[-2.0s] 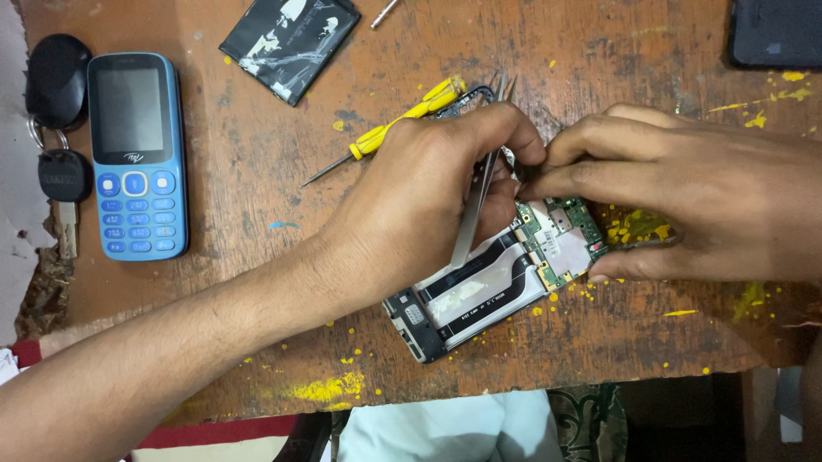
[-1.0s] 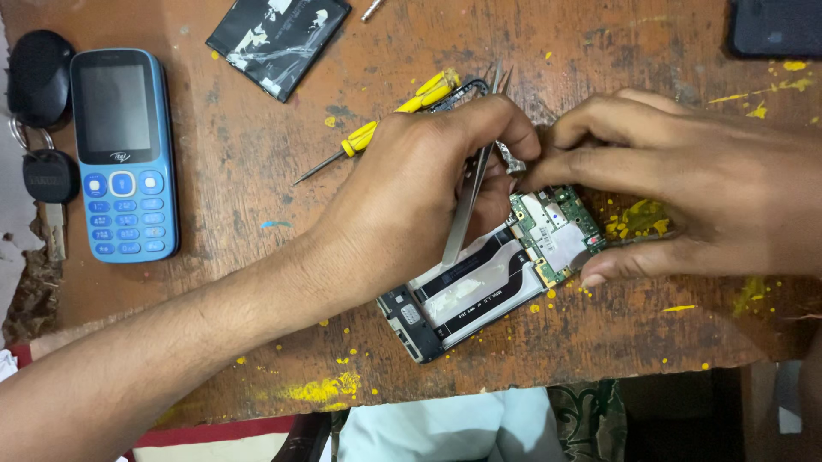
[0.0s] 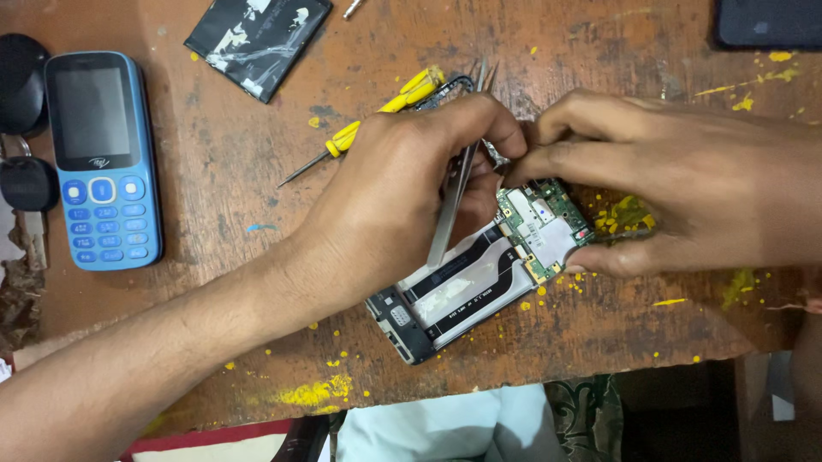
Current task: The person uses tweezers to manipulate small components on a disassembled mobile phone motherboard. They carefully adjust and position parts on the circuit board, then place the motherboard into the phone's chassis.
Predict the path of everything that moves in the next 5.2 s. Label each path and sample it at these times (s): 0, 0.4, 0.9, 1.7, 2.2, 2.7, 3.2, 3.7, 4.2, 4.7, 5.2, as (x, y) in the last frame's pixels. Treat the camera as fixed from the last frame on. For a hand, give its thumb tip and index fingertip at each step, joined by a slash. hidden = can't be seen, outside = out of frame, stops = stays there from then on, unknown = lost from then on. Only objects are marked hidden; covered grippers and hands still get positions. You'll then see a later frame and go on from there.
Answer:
metal tweezers: (459, 177) (455, 176) (459, 177) (467, 177) (457, 179) (460, 179) (476, 177) (496, 189) (505, 199) stops
left hand: (482, 191)/(506, 153) (492, 187)/(507, 151) (486, 187)/(503, 153) (502, 204)/(520, 153) (485, 191)/(507, 151) (499, 205)/(518, 153) (503, 211)/(525, 161) (528, 242)/(529, 182) (545, 265)/(529, 194) (540, 269)/(530, 179) (543, 273)/(536, 173)
right hand: (590, 268)/(526, 173) (603, 255)/(516, 173) (607, 263)/(518, 176) (600, 271)/(533, 179) (596, 277)/(530, 179) (579, 272)/(523, 168) (578, 260)/(534, 168) (578, 201)/(531, 174) (568, 209)/(546, 177) (567, 210)/(559, 174) (562, 212)/(544, 170)

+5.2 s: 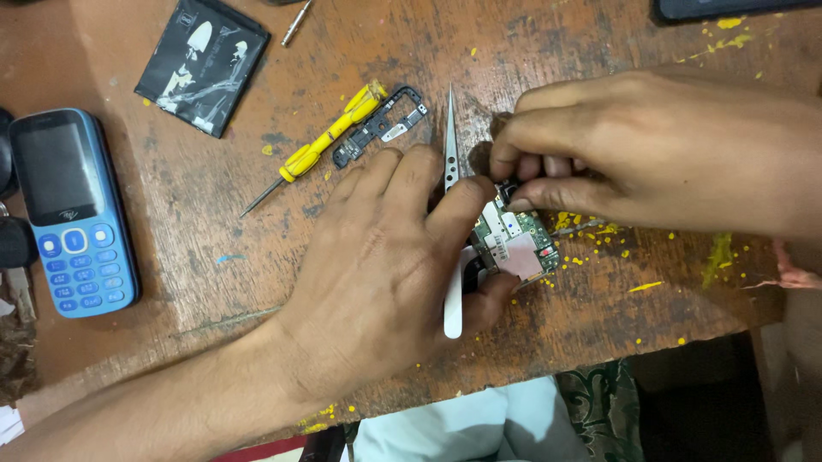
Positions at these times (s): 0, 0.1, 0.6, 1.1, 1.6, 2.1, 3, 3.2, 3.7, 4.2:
metal tweezers: (452, 212) (449, 215) (431, 212) (435, 219) (443, 202) (448, 203) (466, 208) (465, 211) (342, 341) (367, 360)
open smartphone chassis: (452, 290) (452, 290) (452, 290) (452, 290) (452, 290) (452, 290) hidden hidden (456, 273) (455, 267)
left hand: (502, 286)/(480, 186) (499, 295)/(484, 178) (468, 299)/(481, 184) (480, 233)/(478, 171) (486, 223)/(481, 169) (489, 226)/(479, 177) (510, 263)/(492, 187) (519, 260)/(491, 180) (391, 299)/(402, 283) (419, 326)/(399, 310)
right hand: (529, 214)/(508, 171) (525, 211)/(501, 167) (525, 257)/(508, 165) (534, 276)/(508, 170) (548, 239)/(543, 169) (526, 205)/(527, 185) (522, 202)/(519, 184) (522, 202)/(516, 178) (543, 292)/(482, 186) (526, 295)/(476, 189)

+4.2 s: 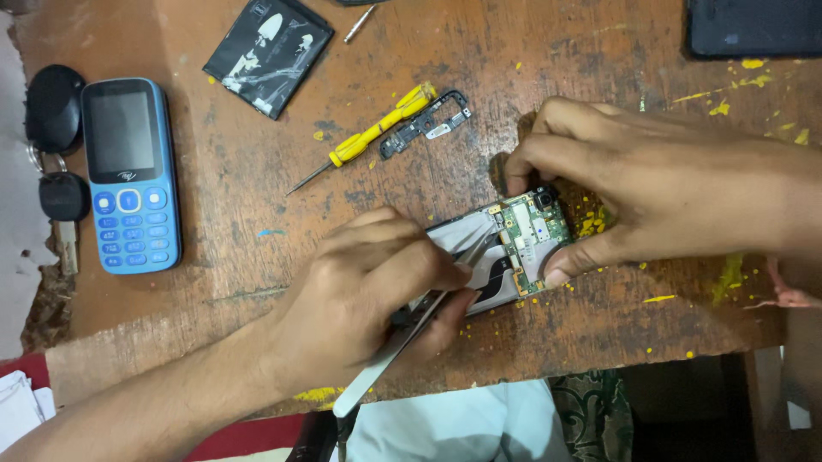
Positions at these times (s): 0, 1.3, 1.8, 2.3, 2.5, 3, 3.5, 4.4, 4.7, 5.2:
metal tweezers: (414, 327) (401, 320) (405, 320) (418, 309) (419, 309) (424, 311) (423, 316) stops
left hand: (462, 302)/(449, 284) (446, 297)/(440, 287) (449, 306)/(444, 288) (451, 284)/(450, 272) (457, 284)/(447, 273) (458, 288)/(452, 272) (457, 279)/(445, 279) (457, 309)/(463, 269) (455, 304)/(460, 265) (453, 290)/(458, 264)
right hand: (553, 289)/(511, 188) (541, 271)/(509, 194) (545, 267)/(504, 187) (540, 274)/(503, 193) (543, 272)/(513, 195) (540, 273)/(506, 194) (536, 274)/(514, 199) (556, 259)/(533, 188) (599, 312)/(553, 256) (578, 336)/(541, 280)

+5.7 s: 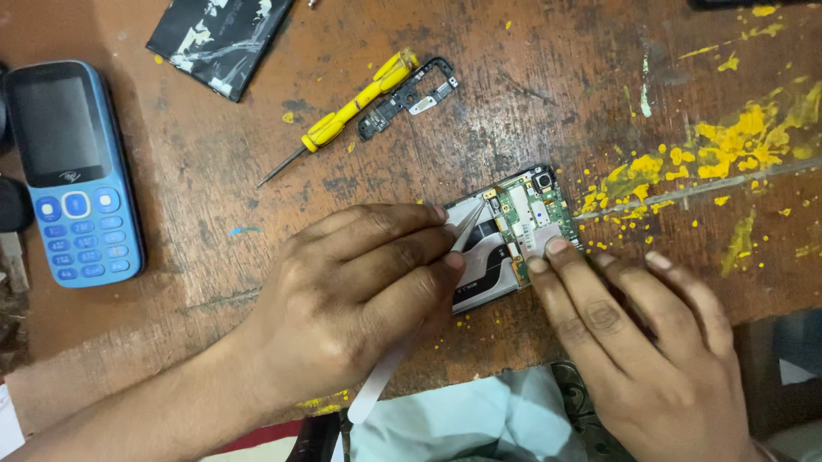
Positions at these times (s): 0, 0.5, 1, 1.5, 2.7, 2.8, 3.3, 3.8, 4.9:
metal tweezers: (416, 318) (420, 320) (416, 323) (419, 325) (421, 331) (422, 332) (423, 337) (426, 345) (423, 347)
left hand: (449, 303)/(453, 257) (454, 290)/(452, 259) (453, 299)/(446, 270) (455, 284)/(444, 271) (457, 272)/(442, 274) (457, 279)/(447, 274) (470, 294)/(467, 280) (465, 326)/(463, 294) (476, 308)/(466, 291)
right hand: (581, 323)/(545, 259) (577, 316)/(541, 250) (580, 313)/(540, 252) (577, 315)/(537, 252) (575, 305)/(540, 252) (584, 302)/(541, 252) (598, 312)/(534, 247) (590, 309)/(538, 246) (571, 314)/(514, 270)

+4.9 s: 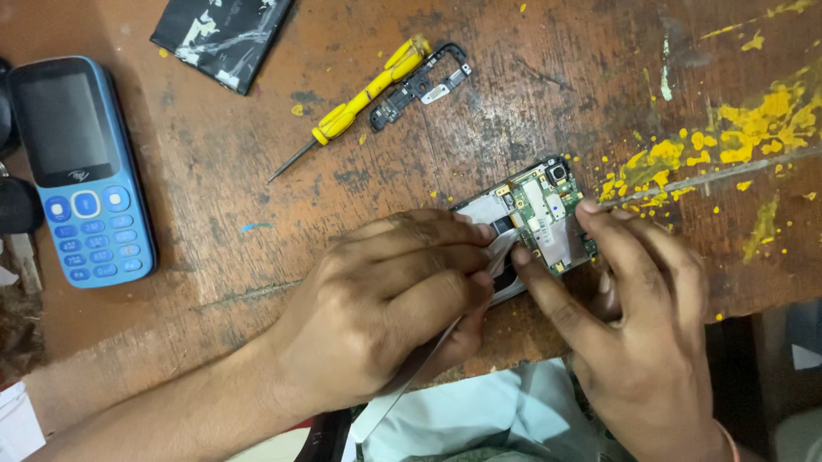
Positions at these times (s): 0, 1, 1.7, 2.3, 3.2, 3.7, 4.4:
left hand: (487, 301)/(477, 284) (480, 293)/(467, 286) (475, 293)/(469, 281) (479, 348)/(474, 301) (475, 291)/(463, 290) (473, 290)/(459, 283) (484, 313)/(475, 292)

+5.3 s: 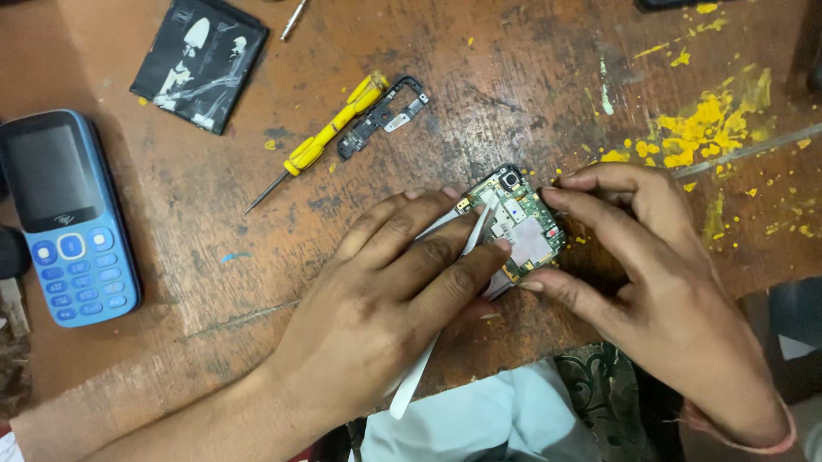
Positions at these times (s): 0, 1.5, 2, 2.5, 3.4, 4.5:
metal tweezers: (443, 312) (457, 314) (459, 317) (460, 319) (457, 327) (450, 327)
green phone motherboard: (514, 223) (514, 218) (508, 207) (505, 205) (511, 220) (510, 219)
left hand: (484, 314)/(500, 243) (503, 332)/(492, 259) (488, 328)/(483, 255) (463, 331)/(474, 258) (487, 330)/(484, 263) (475, 337)/(478, 268)
right hand: (535, 286)/(552, 195) (537, 277)/(556, 195) (529, 290)/(504, 238) (527, 299)/(499, 236) (515, 231)/(546, 155) (515, 221)/(539, 157)

